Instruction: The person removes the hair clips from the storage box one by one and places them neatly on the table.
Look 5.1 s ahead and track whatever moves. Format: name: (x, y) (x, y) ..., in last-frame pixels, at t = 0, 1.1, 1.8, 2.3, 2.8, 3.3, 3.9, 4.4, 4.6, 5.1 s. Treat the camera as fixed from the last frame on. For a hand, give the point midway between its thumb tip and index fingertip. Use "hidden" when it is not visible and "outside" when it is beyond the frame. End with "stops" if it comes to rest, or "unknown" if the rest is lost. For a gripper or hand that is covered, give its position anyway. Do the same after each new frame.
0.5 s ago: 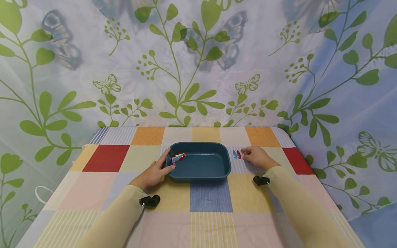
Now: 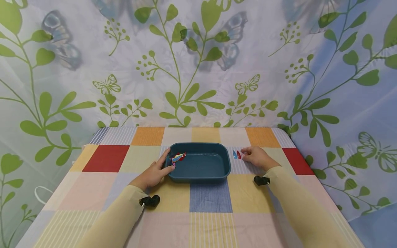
right hand: (245, 155) (245, 155) (245, 156) (245, 154) (232, 140) (204, 143) (194, 147) (189, 150) (187, 151) (183, 156)

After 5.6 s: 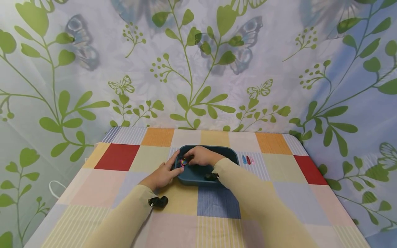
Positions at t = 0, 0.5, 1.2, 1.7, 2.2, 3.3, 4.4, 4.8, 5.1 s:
light blue hair clip: hidden hidden hidden hidden hidden (196, 159) (216, 147) (228, 146) (236, 146)
right hand: (188, 162) (189, 166) (190, 168) (191, 167) (196, 163) (200, 160) (217, 146) (229, 144) (238, 144)

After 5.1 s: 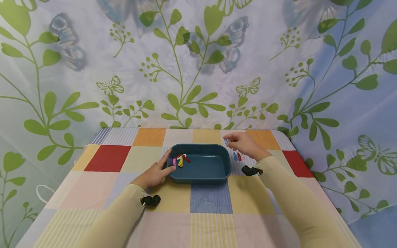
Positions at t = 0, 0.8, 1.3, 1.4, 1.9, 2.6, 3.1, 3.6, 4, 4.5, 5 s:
light blue hair clip: (226, 143) (245, 149) (247, 153) (247, 153) (247, 156) stops
right hand: (228, 141) (247, 148) (250, 152) (250, 153) stops

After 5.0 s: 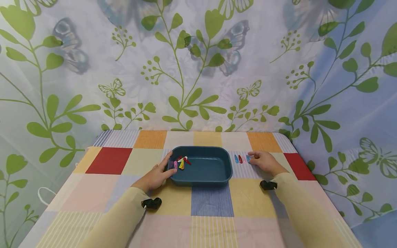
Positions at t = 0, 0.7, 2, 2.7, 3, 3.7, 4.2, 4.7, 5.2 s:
right hand: (252, 158) (231, 141) (195, 153) (189, 160) (189, 160) stops

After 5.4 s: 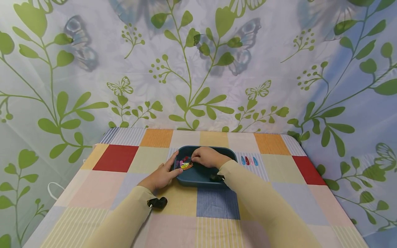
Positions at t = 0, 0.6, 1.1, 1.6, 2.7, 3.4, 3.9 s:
red hair clip: hidden (198, 160) (203, 155) (211, 148) (245, 144) (260, 152) (260, 156)
right hand: (194, 161) (197, 158) (202, 149) (210, 145) (248, 144) (262, 153) (263, 158)

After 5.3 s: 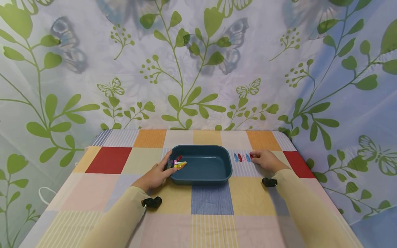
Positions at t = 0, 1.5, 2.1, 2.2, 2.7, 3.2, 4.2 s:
right hand: (255, 158) (255, 159) (255, 158) (255, 158) (254, 158) (254, 158) (246, 146)

